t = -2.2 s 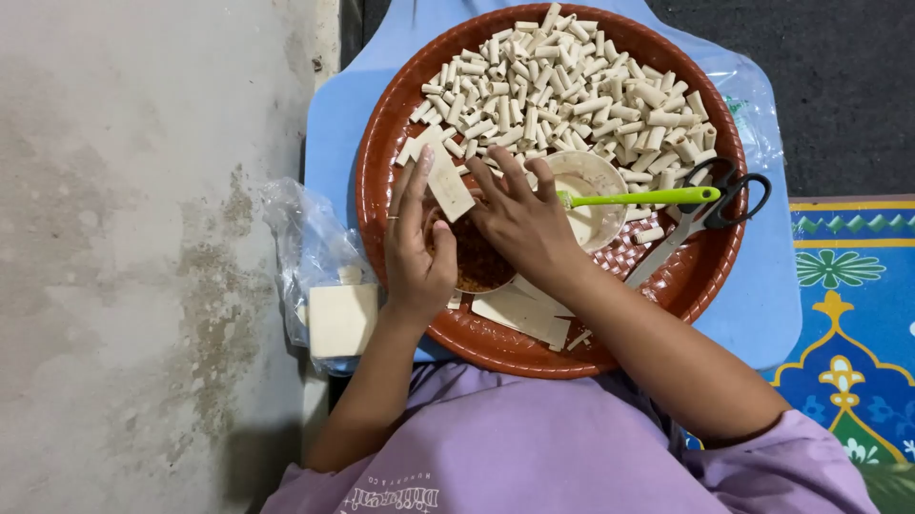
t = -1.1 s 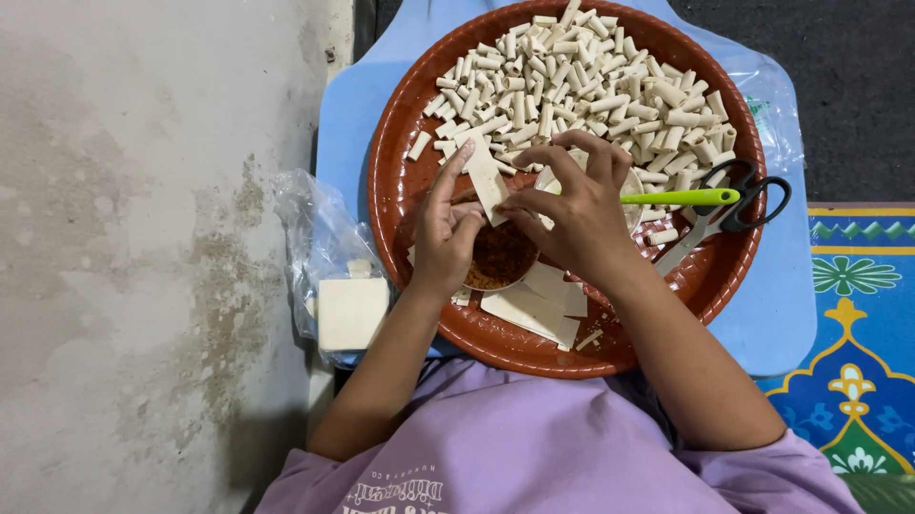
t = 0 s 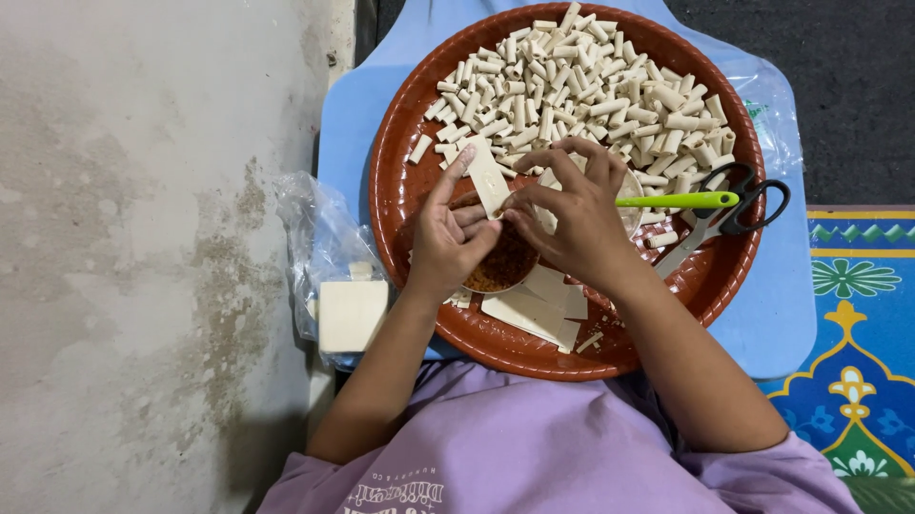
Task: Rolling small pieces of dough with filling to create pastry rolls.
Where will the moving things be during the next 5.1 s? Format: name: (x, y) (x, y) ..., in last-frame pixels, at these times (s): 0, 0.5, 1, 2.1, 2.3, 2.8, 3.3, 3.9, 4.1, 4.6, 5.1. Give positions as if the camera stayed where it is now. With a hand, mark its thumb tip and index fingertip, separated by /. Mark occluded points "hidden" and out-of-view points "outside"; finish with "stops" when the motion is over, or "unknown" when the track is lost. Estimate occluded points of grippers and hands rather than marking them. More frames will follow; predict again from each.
left hand: (493, 226)/(469, 152) (497, 213)/(464, 149) (483, 205)/(450, 147) (491, 209)/(469, 154) (487, 212)/(464, 159) (490, 214)/(464, 153) (488, 215)/(469, 149) (493, 217)/(481, 159) (490, 215)/(478, 162) (484, 211)/(476, 161) (486, 217)/(479, 152)
right hand: (509, 209)/(517, 206) (508, 217)/(522, 211) (525, 209)/(522, 203) (521, 207)/(522, 209) (512, 220)/(518, 211) (510, 211)/(516, 201) (507, 212)/(497, 200) (514, 217)/(546, 164) (510, 217)/(541, 161) (510, 210)/(501, 197) (509, 212)/(502, 203)

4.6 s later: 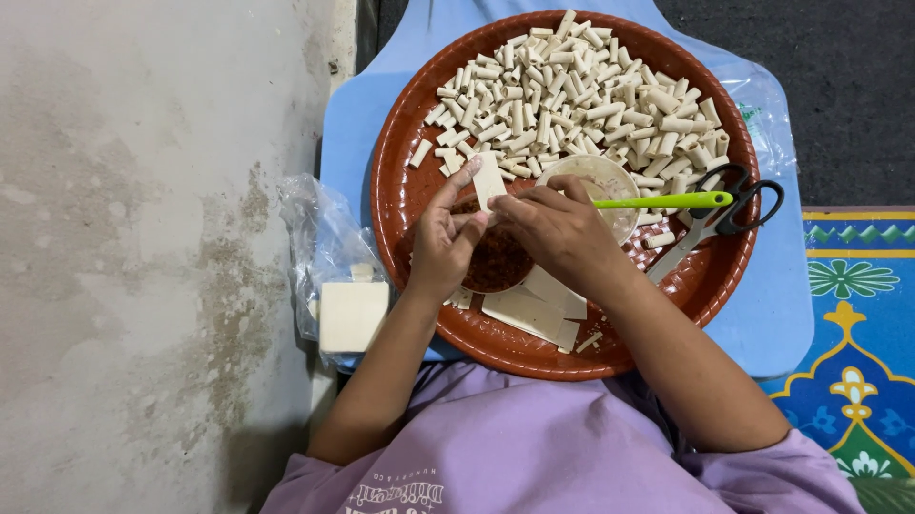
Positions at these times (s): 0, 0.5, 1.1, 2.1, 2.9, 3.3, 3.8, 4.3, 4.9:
left hand: (482, 214)/(473, 164) (484, 219)/(476, 155) (489, 228)/(486, 166) (490, 234)/(491, 168) (488, 241)/(491, 173) (485, 236)/(485, 172) (485, 236)/(488, 175) (492, 231)/(492, 176) (492, 227)/(495, 174)
right hand: (507, 212)/(498, 199) (507, 214)/(499, 205) (516, 203)/(499, 191) (515, 207)/(504, 195) (515, 203)/(516, 174) (514, 204)/(516, 193) (512, 204)/(512, 192) (516, 201)/(521, 168) (512, 204)/(513, 177)

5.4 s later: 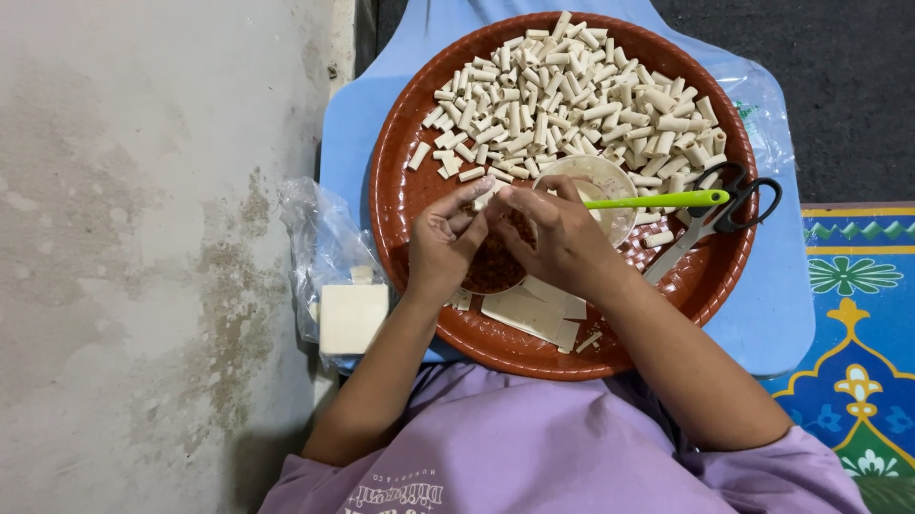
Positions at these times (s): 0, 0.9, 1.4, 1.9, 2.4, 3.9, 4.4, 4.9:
pale dough wrapper strip: (486, 196) (506, 209) (512, 217) (512, 214) (502, 207) (539, 204) stops
green pastry brush: (643, 201) (643, 201) (643, 201) (643, 201) (643, 201) (655, 196) (664, 202) (648, 204)
left hand: (493, 210)/(490, 177) (488, 222)/(438, 169) (497, 224)/(448, 167) (493, 220)/(441, 161) (491, 214)/(438, 162) (532, 206)/(493, 166) (529, 207)/(502, 166) (525, 215)/(495, 168)
right hand: (505, 221)/(508, 189) (492, 239)/(506, 178) (502, 230)/(501, 180) (495, 225)/(495, 177) (679, 164)/(831, 164) (721, 185)/(703, 182) (708, 181)/(723, 176) (670, 202)/(791, 180)

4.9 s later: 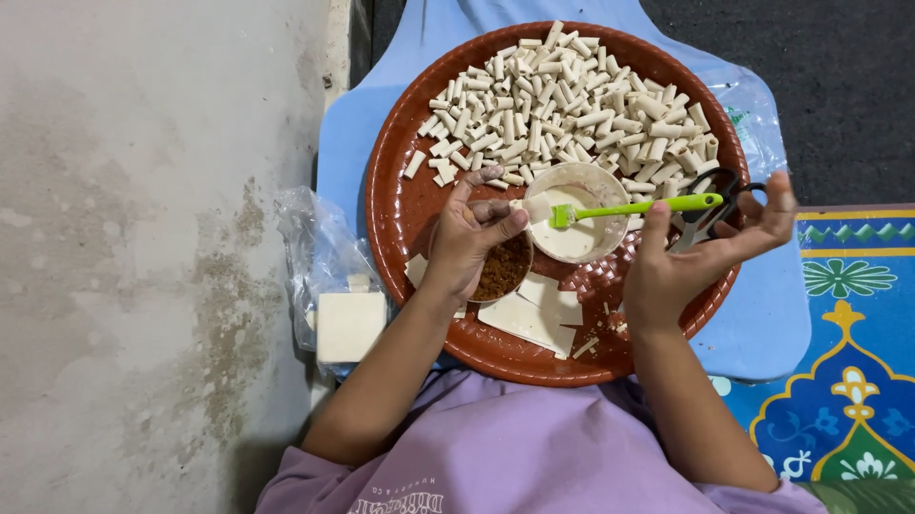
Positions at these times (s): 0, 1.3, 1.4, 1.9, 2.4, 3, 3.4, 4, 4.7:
left hand: (519, 219)/(489, 172) (541, 230)/(503, 173) (541, 229)/(501, 172) (538, 226)/(489, 168) (531, 218)/(487, 170) (526, 218)/(489, 175) (525, 215)/(479, 174) (520, 212)/(486, 178) (516, 210)/(485, 181)
right hand: (662, 206)/(782, 183) (545, 235)/(604, 171) (543, 233)/(604, 171) (549, 229)/(610, 166) (537, 235)/(582, 171) (547, 247)/(529, 202) (551, 250)/(527, 202) (551, 254)/(525, 199) (546, 258)/(521, 203)

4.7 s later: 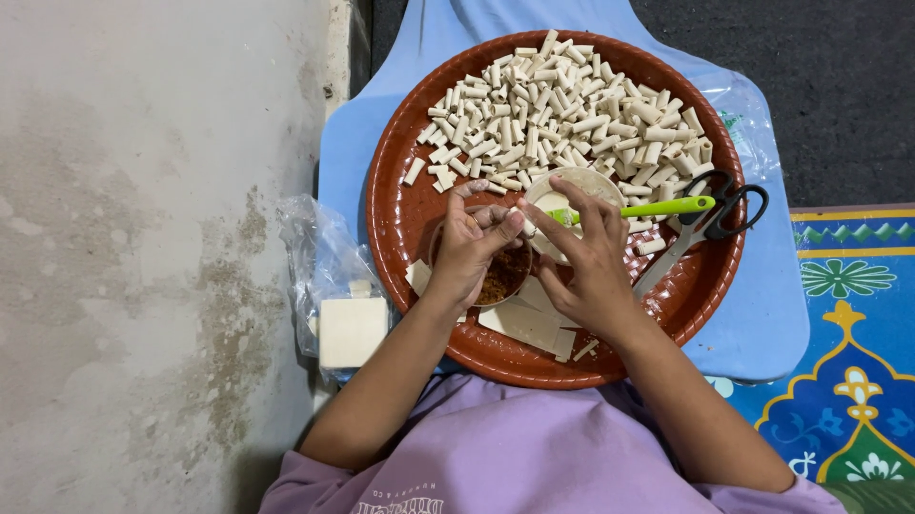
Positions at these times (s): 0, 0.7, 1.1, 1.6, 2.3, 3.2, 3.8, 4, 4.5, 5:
pale dough wrapper strip: (542, 297) (542, 297) (542, 297) (542, 297) (542, 297) (560, 304) (557, 286) (541, 243) (530, 216) (513, 205)
left hand: (515, 215)/(484, 187) (511, 211)/(482, 183) (509, 212)/(482, 186) (501, 210)/(484, 189) (461, 187)/(443, 172) (516, 300)/(546, 286) (565, 274)/(564, 270) (523, 213)/(520, 208) (520, 217)/(517, 207) (507, 230)/(506, 190)
right hand: (545, 262)/(520, 207) (547, 263)/(517, 209) (546, 263)/(518, 207) (552, 258)/(519, 213) (568, 244)/(545, 218) (625, 210)/(646, 196) (609, 222)/(629, 196) (547, 262)/(582, 206) (559, 231)/(575, 198) (588, 237)/(520, 195)

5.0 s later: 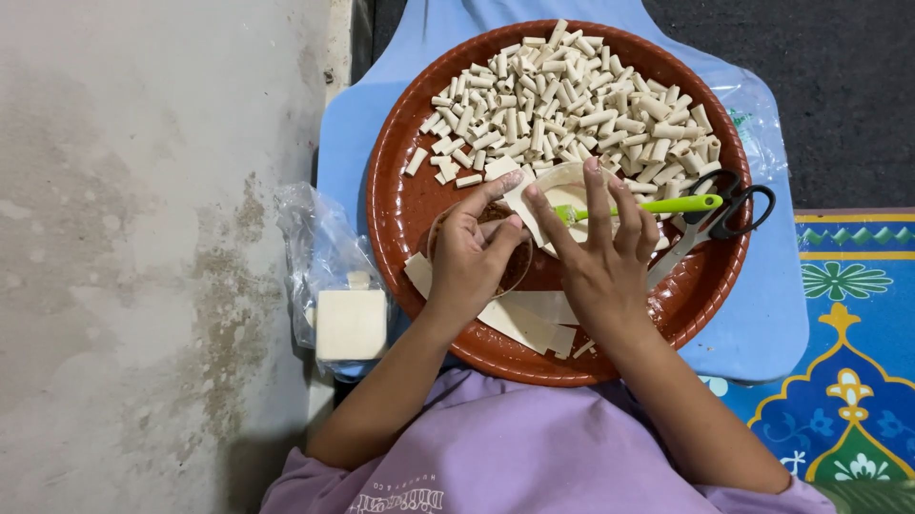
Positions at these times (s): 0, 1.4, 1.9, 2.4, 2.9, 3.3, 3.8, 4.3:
pale dough wrapper strip: (520, 200) (394, 169) (396, 169) (395, 167) (429, 165) (465, 175) (483, 188) (484, 191)
left hand: (514, 224)/(514, 184) (401, 201)/(365, 163) (398, 207)/(372, 159) (396, 206)/(367, 167) (422, 196)/(409, 149) (456, 199)/(454, 157) (482, 201)/(475, 161) (475, 198)/(475, 169)
right hand: (593, 234)/(527, 190) (495, 258)/(487, 215) (495, 247)/(482, 207) (483, 254)/(465, 219) (508, 226)/(522, 175) (517, 197)/(552, 153) (511, 210)/(520, 172) (518, 214)/(499, 192)

